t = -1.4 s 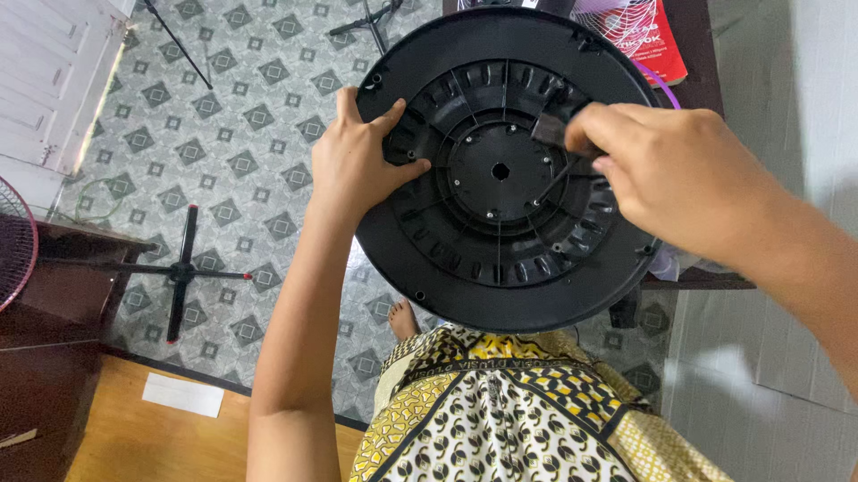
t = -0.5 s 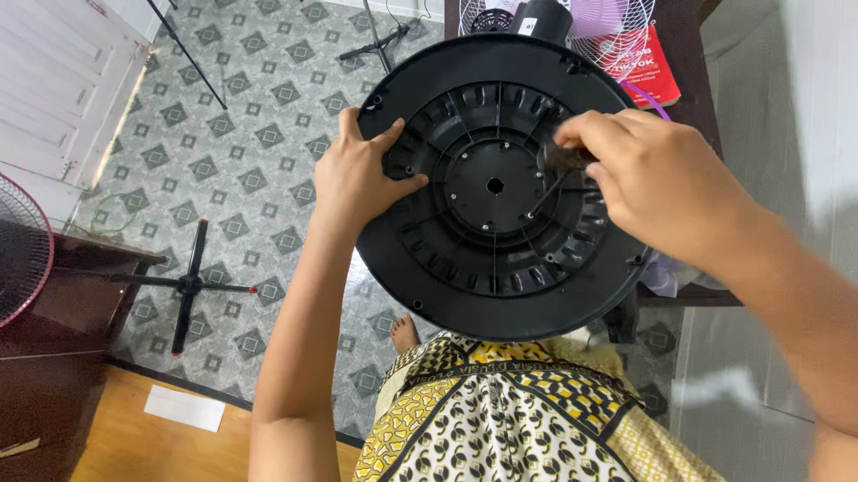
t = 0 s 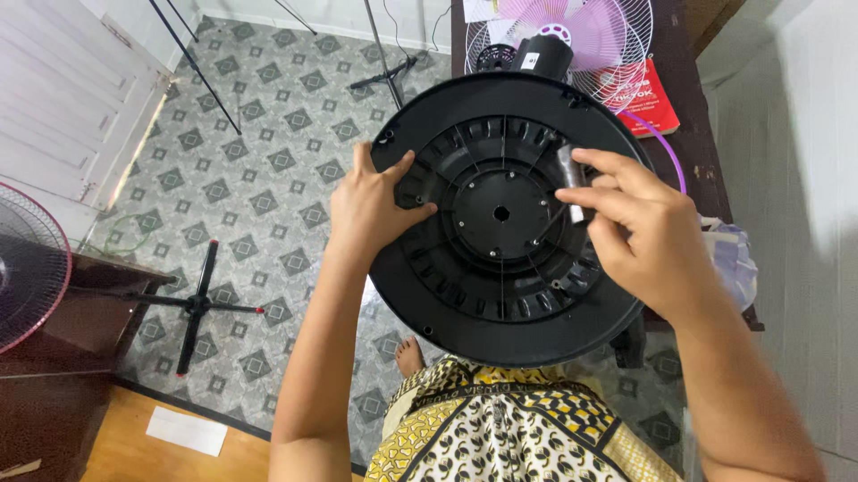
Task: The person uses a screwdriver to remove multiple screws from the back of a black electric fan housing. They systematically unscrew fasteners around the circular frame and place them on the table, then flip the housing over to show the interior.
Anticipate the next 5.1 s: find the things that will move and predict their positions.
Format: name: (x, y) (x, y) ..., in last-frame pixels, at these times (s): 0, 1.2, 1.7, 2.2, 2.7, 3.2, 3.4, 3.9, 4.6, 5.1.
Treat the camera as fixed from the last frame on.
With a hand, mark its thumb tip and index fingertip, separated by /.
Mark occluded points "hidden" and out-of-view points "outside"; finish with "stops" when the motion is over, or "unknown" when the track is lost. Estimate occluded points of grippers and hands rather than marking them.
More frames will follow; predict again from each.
T-handle metal screwdriver: (570, 189) (579, 187) (562, 184) (555, 205) (558, 179) (551, 204) (561, 192) (566, 194) (559, 175) (557, 171)
small silver screw: (535, 242) (539, 234) (535, 236) (534, 238) (522, 239) (516, 238) (515, 238) (518, 236) stops
right hand: (598, 210)/(564, 189) (595, 203)/(580, 169) (601, 206)/(564, 199) (589, 201)/(546, 185) (564, 201)/(555, 184) (582, 199)/(546, 185) (590, 201)/(551, 191) (587, 195)/(560, 165) (579, 197)/(564, 182) (598, 191)/(550, 172)

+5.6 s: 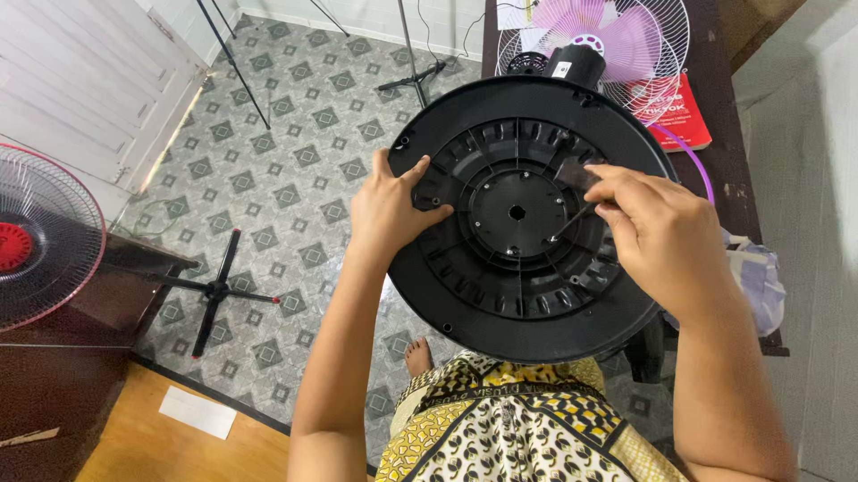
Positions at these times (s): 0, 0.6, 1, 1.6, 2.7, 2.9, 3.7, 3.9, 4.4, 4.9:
T-handle metal screwdriver: (586, 185) (592, 202) (595, 205) (614, 267) (655, 251) (647, 251) (660, 221) (669, 173) (605, 164) (604, 161)
small silver screw: (552, 238) (552, 238) (551, 238) (556, 235) (611, 228) (602, 230) stops
right hand: (599, 207)/(598, 194) (618, 214)/(572, 188) (621, 211)/(579, 163) (565, 241)/(565, 230) (615, 232)/(615, 224) (607, 232)/(608, 226) (634, 240)/(640, 223) (648, 196)/(639, 169) (624, 162)/(606, 147) (624, 156)/(604, 144)

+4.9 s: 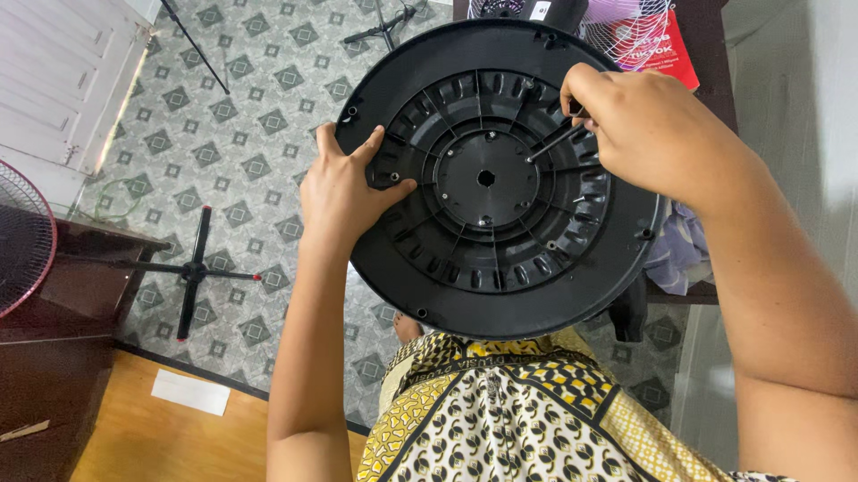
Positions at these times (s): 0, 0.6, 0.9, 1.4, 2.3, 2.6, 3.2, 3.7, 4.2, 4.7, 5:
T-handle metal screwdriver: (576, 120) (545, 129) (539, 136) (550, 117) (535, 134) (570, 104) (544, 134) (581, 115) (544, 104) (576, 115) (555, 118)
right hand: (598, 114)/(576, 102) (572, 120)/(547, 100) (563, 108)/(541, 85) (580, 114)/(550, 114) (529, 125)/(525, 116) (559, 93)/(548, 22) (566, 122)/(488, 104) (563, 140)/(568, 115) (577, 162)/(573, 164) (586, 134)/(594, 135) (568, 134)/(555, 110)

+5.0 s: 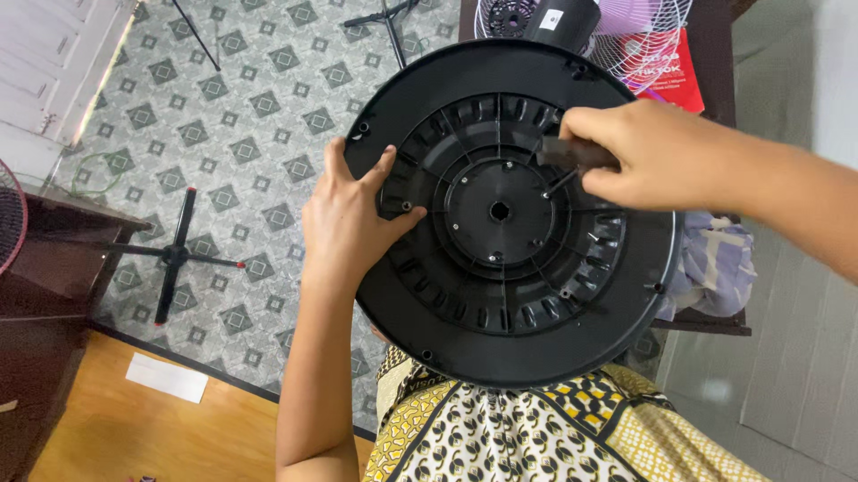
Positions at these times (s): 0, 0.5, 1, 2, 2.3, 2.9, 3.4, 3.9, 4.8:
T-handle metal screwdriver: (579, 155) (606, 144) (604, 157) (608, 138) (618, 129) (603, 155) (614, 143) (620, 135) (610, 135)
small silver screw: (546, 195) (544, 195) (546, 197) (554, 196) (549, 197) (550, 195) (563, 189) (566, 186) (569, 184)
right hand: (592, 174)/(579, 146) (596, 163)/(611, 143) (640, 145)/(639, 134) (641, 162)/(597, 139) (619, 177)/(613, 155) (629, 168)/(585, 144) (634, 165)/(611, 112) (640, 175)/(611, 150) (635, 156)/(611, 129)

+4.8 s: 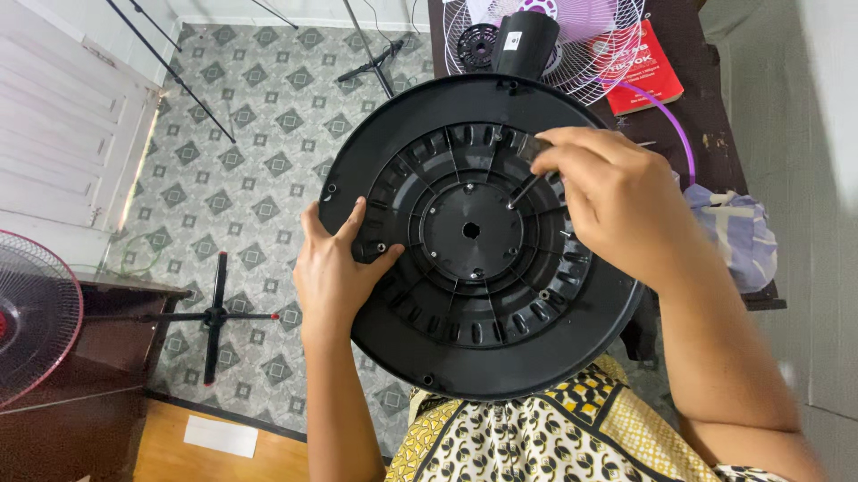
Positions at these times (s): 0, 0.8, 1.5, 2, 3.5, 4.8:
T-handle metal screwdriver: (538, 157) (521, 150) (554, 166) (559, 193) (523, 150) (511, 194)
right hand: (565, 171)/(537, 151) (546, 179)/(530, 162) (569, 196)/(547, 176) (580, 210)/(549, 198) (541, 174)/(537, 167) (533, 184)/(491, 168)

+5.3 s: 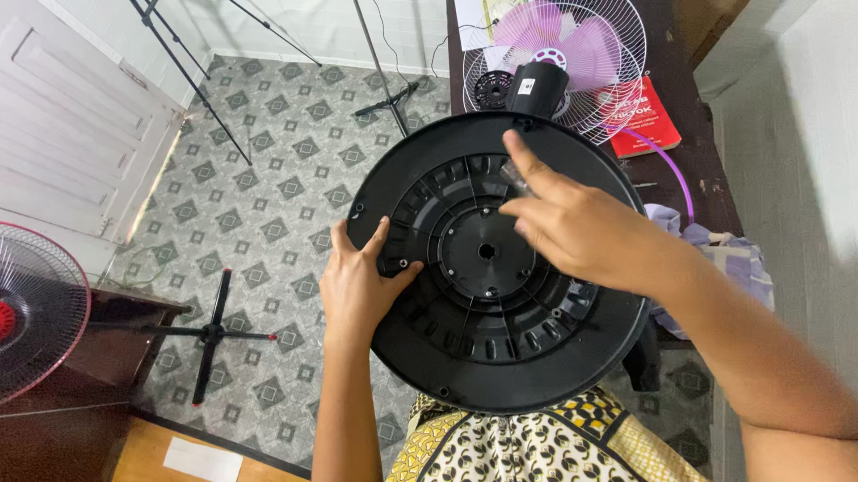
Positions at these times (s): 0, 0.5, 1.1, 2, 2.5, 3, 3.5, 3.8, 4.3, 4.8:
T-handle metal screwdriver: (517, 181) (536, 174) (546, 178) (523, 223) (518, 218) (582, 227) (580, 185) (513, 189) (504, 181) (474, 202)
small silver screw: (528, 227) (526, 227) (524, 224) hidden hidden (568, 256) (568, 256) (568, 256) (568, 256) hidden
right hand: (524, 231)/(506, 205) (557, 184)/(519, 178) (566, 198)/(517, 168) (537, 241)/(548, 245) (528, 239)/(540, 231) (586, 254)/(592, 245) (609, 199)/(554, 164) (558, 192)/(510, 174) (539, 180)/(500, 170) (498, 210)/(481, 191)

